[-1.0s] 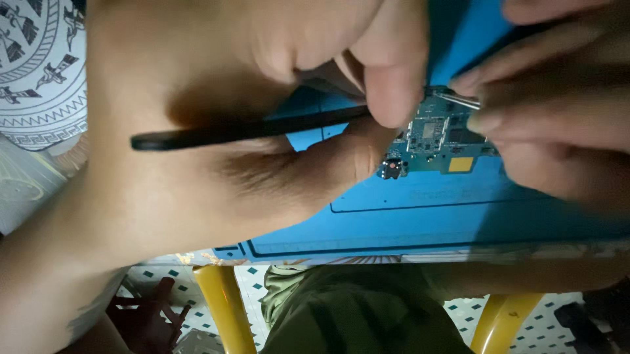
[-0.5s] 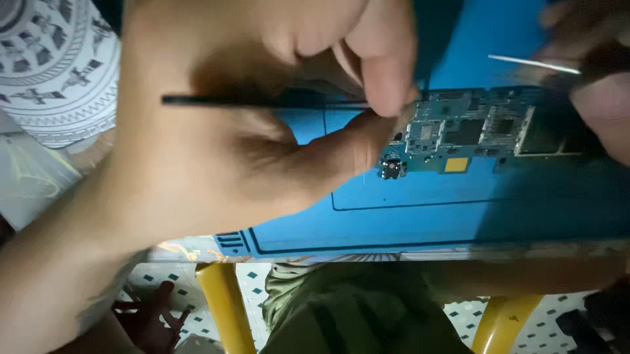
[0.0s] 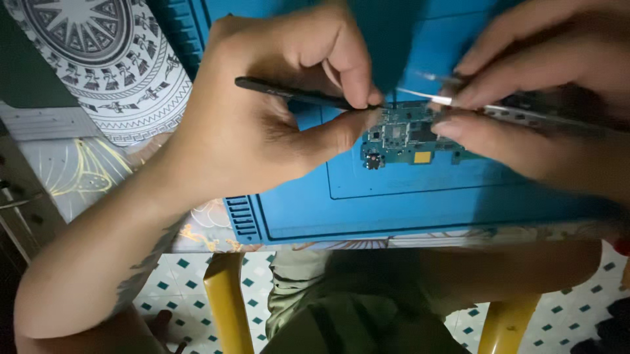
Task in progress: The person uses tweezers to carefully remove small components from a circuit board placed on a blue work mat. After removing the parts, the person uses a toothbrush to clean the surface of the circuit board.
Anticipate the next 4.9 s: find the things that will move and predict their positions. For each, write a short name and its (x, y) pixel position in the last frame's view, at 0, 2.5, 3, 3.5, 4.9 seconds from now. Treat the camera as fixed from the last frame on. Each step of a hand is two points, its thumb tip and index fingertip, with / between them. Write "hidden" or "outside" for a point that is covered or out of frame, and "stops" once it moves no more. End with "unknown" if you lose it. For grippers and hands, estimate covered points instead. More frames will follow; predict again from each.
thin black tweezers: (311, 96) (316, 119) stops
left hand: (386, 110)/(357, 102) (374, 119)/(352, 121) (368, 119)/(352, 119) (369, 117)/(350, 118) (363, 118)/(350, 119)

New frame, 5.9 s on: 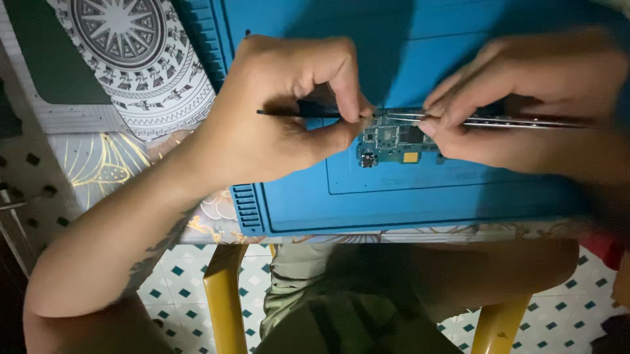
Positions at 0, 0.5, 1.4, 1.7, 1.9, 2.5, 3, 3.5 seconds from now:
long silver tweezers: (485, 121) (482, 123) (487, 123) (487, 125) (486, 126) (483, 126) (482, 136) (485, 133)
right hand: (469, 146)/(435, 128) (439, 152)/(435, 131) (480, 155)/(434, 143) (467, 155)/(437, 148) (446, 153)/(438, 152) (465, 155)/(428, 133) (419, 161)/(428, 139) (426, 162)/(434, 135)

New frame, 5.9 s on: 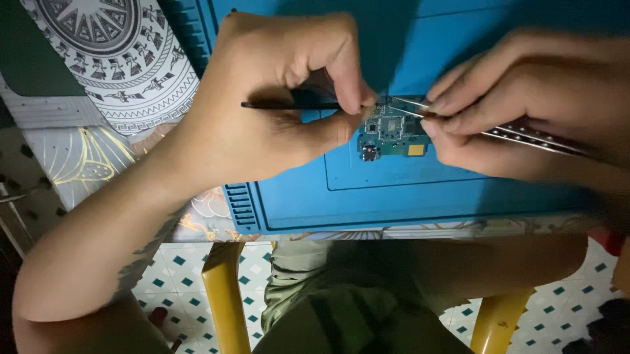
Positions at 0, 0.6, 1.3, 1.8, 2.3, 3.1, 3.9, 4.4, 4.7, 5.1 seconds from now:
thin black tweezers: (313, 105) (313, 115) (343, 138) (355, 96) (271, 36) (214, 40) (264, 231) (259, 210) (224, 116) (163, 114)
long silver tweezers: hidden (494, 136) (610, 127) outside (547, 193) (526, 201) (555, 144) outside outside (627, 228)
left hand: (366, 107)/(347, 107) (368, 116)/(347, 117) (397, 134)/(363, 130) (372, 87)/(377, 88) (290, 22)/(295, 16) outside (306, 189)/(314, 185) (309, 168)/(317, 163) (256, 81)/(256, 70) (164, 52)/(161, 63)

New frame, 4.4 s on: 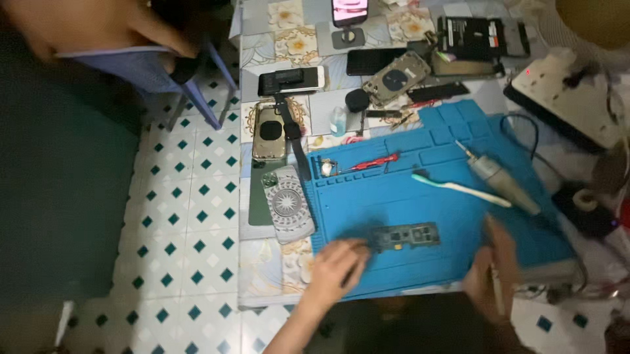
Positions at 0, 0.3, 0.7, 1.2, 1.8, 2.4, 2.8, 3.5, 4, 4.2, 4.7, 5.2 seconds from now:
thin black tweezers: (348, 274) (334, 245) (311, 247) (332, 248) (352, 271) (357, 252) (382, 214) (388, 220) (389, 224) stops
long silver tweezers: (496, 280) (516, 293) (507, 287) (504, 285) (488, 272) (498, 232) (443, 186) (461, 198) (459, 204) stops
left hand: (366, 256)/(368, 254) (345, 234)/(346, 231) (317, 227)/(314, 231) (349, 237)/(347, 235) (367, 266)/(368, 259) (377, 249)/(376, 243) (404, 213)/(403, 207) (408, 221)/(407, 219) (404, 220)/(411, 220) stops
right hand: (484, 247)/(482, 250) (504, 261)/(483, 239) (479, 265)/(460, 242) (502, 260)/(495, 236) (482, 245)/(494, 220) (476, 225)/(457, 222) (415, 203)/(411, 187) (438, 221)/(440, 207) (435, 225)/(440, 214) stops

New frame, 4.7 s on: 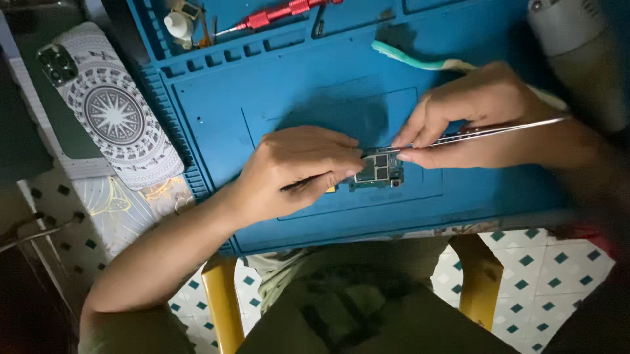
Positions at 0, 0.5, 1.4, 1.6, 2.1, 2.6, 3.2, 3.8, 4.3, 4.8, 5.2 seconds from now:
left hand: (344, 171)/(362, 169) (349, 174)/(361, 176) (343, 174)/(365, 175) (344, 171)/(365, 177) (343, 170)/(363, 177) (345, 175)/(361, 177) (346, 176)/(362, 178) (348, 175)/(365, 178) stops

